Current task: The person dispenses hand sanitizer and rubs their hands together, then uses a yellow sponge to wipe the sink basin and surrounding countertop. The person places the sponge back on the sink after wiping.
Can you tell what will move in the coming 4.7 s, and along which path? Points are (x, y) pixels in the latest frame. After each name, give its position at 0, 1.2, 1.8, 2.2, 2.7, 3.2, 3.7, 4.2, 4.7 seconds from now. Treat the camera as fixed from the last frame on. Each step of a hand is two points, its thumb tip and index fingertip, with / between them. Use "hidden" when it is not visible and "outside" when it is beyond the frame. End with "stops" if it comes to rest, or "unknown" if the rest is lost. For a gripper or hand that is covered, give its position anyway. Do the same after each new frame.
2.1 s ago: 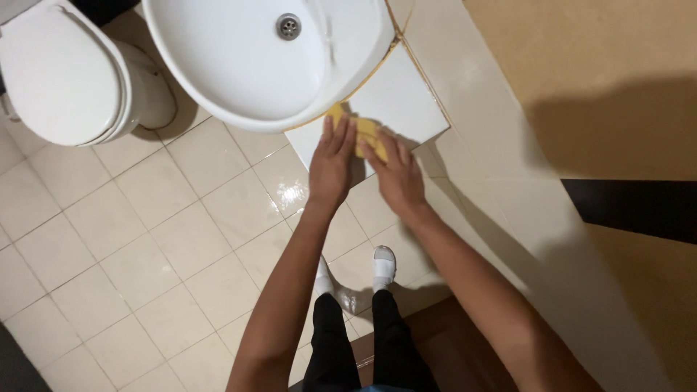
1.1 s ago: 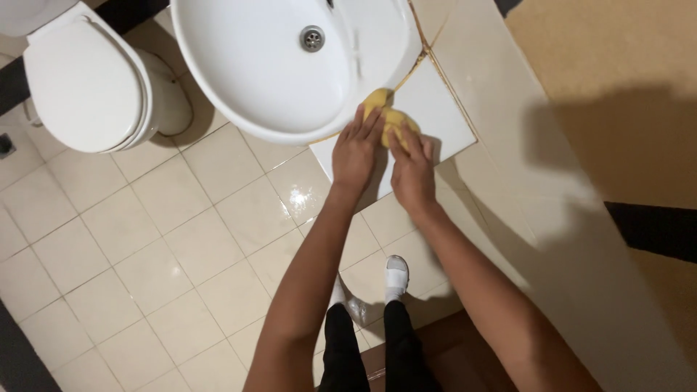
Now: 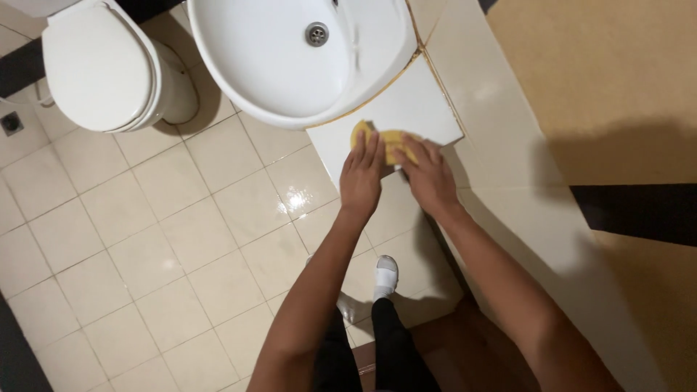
yellow sponge: (386, 146) (364, 158) (374, 75) (392, 26) (386, 45) (359, 93) (376, 63) (329, 101) (283, 109)
left hand: (371, 166)/(380, 136) (347, 181)/(353, 152) (357, 99)/(370, 73) (370, 48)/(384, 20) (372, 66)/(383, 49) (345, 117)/(351, 92) (358, 79)/(365, 51) (318, 125)/(325, 100) (271, 126)/(280, 105)
right hand: (410, 167)/(393, 152) (384, 176)/(369, 160) (390, 94)/(380, 72) (395, 58)/(391, 28) (397, 81)/(384, 56) (373, 113)/(359, 98) (388, 81)/(373, 61) (337, 112)/(327, 104) (296, 133)/(284, 113)

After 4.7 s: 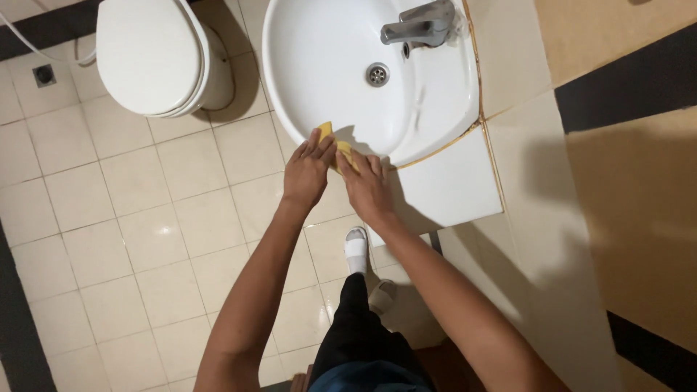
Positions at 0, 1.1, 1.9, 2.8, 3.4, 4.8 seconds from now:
yellow sponge: (337, 148) (443, 164) (391, 212) (477, 155) (480, 153) (390, 246)
left hand: (320, 162)/(333, 142) (426, 183)/(442, 165) (375, 228)/(385, 205) (461, 165)/(482, 143) (461, 165)/(477, 147) (385, 264)/(375, 229)
right hand: (346, 177)/(338, 154) (454, 202)/(447, 175) (410, 239)/(392, 217) (469, 196)/(477, 167) (473, 194)/(479, 166) (416, 265)/(393, 250)

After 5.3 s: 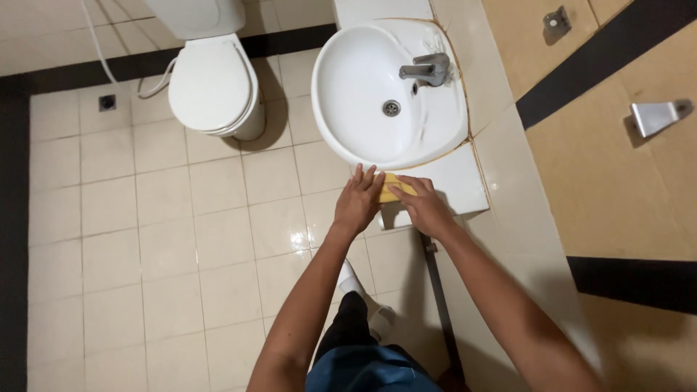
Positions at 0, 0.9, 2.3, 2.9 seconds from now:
yellow sponge: (392, 187) (377, 161) (319, 118) (317, 90)
left hand: (380, 207)/(381, 173) (370, 174)/(374, 154) (309, 129)/(320, 114) (308, 97)/(320, 86)
right hand: (408, 204)/(386, 188) (386, 176)/(378, 157) (316, 143)/(321, 124) (306, 109)/(318, 95)

